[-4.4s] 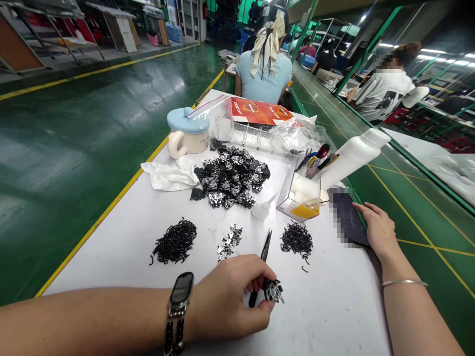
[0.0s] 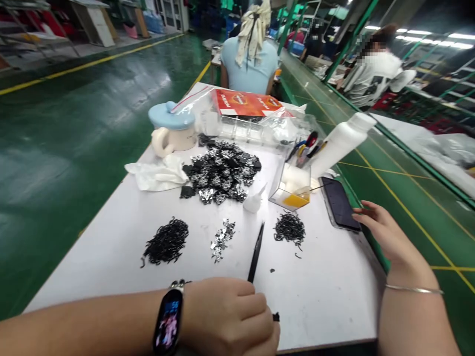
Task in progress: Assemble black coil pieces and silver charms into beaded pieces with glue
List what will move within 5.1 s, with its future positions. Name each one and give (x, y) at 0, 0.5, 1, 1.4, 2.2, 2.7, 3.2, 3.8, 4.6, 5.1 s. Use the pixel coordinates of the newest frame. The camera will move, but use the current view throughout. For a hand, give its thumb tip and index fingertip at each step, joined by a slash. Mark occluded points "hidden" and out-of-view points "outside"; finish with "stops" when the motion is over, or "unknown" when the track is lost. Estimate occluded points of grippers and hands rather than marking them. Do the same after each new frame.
black and silver beaded piece: (276, 317) (276, 318) (276, 318) (275, 314) (275, 313) (279, 324) (281, 350) (269, 283) (271, 283) (276, 298)
small silver charm: hidden hidden hidden hidden hidden hidden hidden (265, 237) (263, 242) (357, 206)
left hand: (272, 344)/(275, 328) (271, 344)/(276, 331) (269, 339)/(273, 331) (266, 335)/(272, 327) (268, 329)/(276, 324) (273, 334)/(288, 321) (276, 349)/(289, 346) (260, 292)/(273, 275) (258, 287)/(276, 279) (257, 300)/(284, 297)
right hand: (354, 210)/(359, 200) (346, 218)/(355, 201) unknown

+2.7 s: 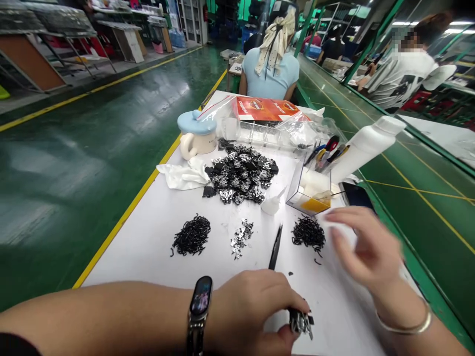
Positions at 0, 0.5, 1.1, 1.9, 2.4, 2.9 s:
black and silver beaded piece: (301, 321) (303, 346) (291, 280) (292, 281) (298, 295) (298, 298)
small silver charm: hidden hidden (285, 237) (283, 241) (383, 213) (370, 211)
left hand: (294, 330)/(310, 319) (299, 344)/(311, 343) (281, 288)/(294, 272) (279, 284)/(298, 277) (278, 295)/(307, 294) (279, 296)/(307, 295)
right hand: (335, 231)/(332, 224) (239, 253)/(238, 257) (289, 235)/(287, 241) (286, 243)/(283, 239) (391, 214)/(393, 212) (377, 212)/(379, 211)

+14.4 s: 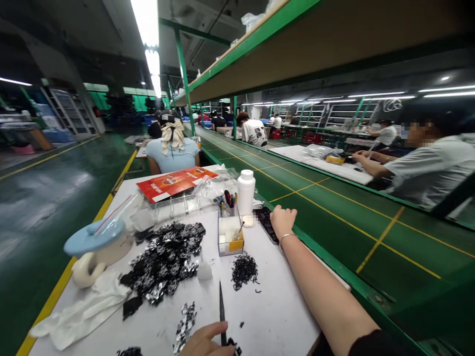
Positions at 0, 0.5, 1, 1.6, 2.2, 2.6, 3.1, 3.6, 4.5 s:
small silver charm: hidden hidden hidden (248, 337) (237, 349) (240, 352) (240, 352) (241, 355) hidden
right hand: (272, 215)/(278, 210) (271, 214)/(277, 209) (283, 211)/(286, 210) (244, 339)/(244, 336) (239, 349)/(235, 348) (241, 353)/(240, 354) (241, 350)/(239, 354) (248, 354)/outside outside

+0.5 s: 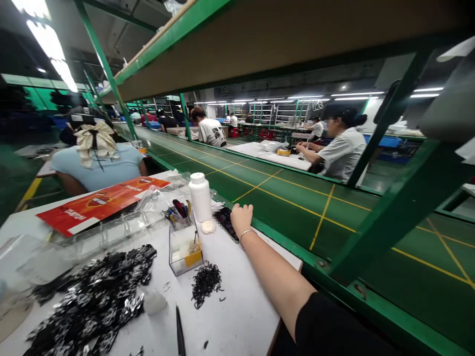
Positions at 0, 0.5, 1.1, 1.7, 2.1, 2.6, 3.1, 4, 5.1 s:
right hand: (232, 213)/(238, 208) (241, 208)/(245, 207) outside outside outside outside outside outside outside

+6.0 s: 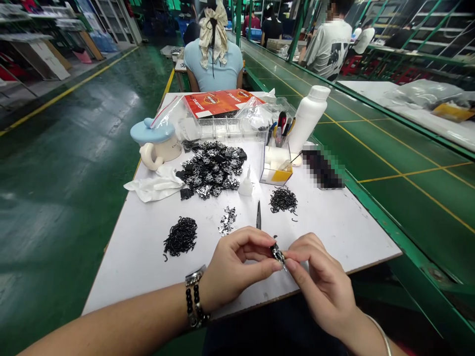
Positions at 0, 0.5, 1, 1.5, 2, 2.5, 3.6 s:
black and silver beaded piece: (278, 255) (282, 263) (286, 268) (287, 271) (289, 276) (288, 272) (288, 269)
left hand: (283, 272)/(276, 250) (284, 280)/(280, 255) (287, 289)/(285, 261) (289, 289)/(285, 261) (289, 294)/(287, 265) (286, 288)/(286, 261) (285, 284)/(285, 258)
right hand: (291, 263)/(286, 266) (295, 271)/(290, 271) (297, 271)/(291, 271) (299, 272)/(293, 274) (301, 277)/(295, 277) (303, 274)/(297, 278) (303, 272)/(302, 283)

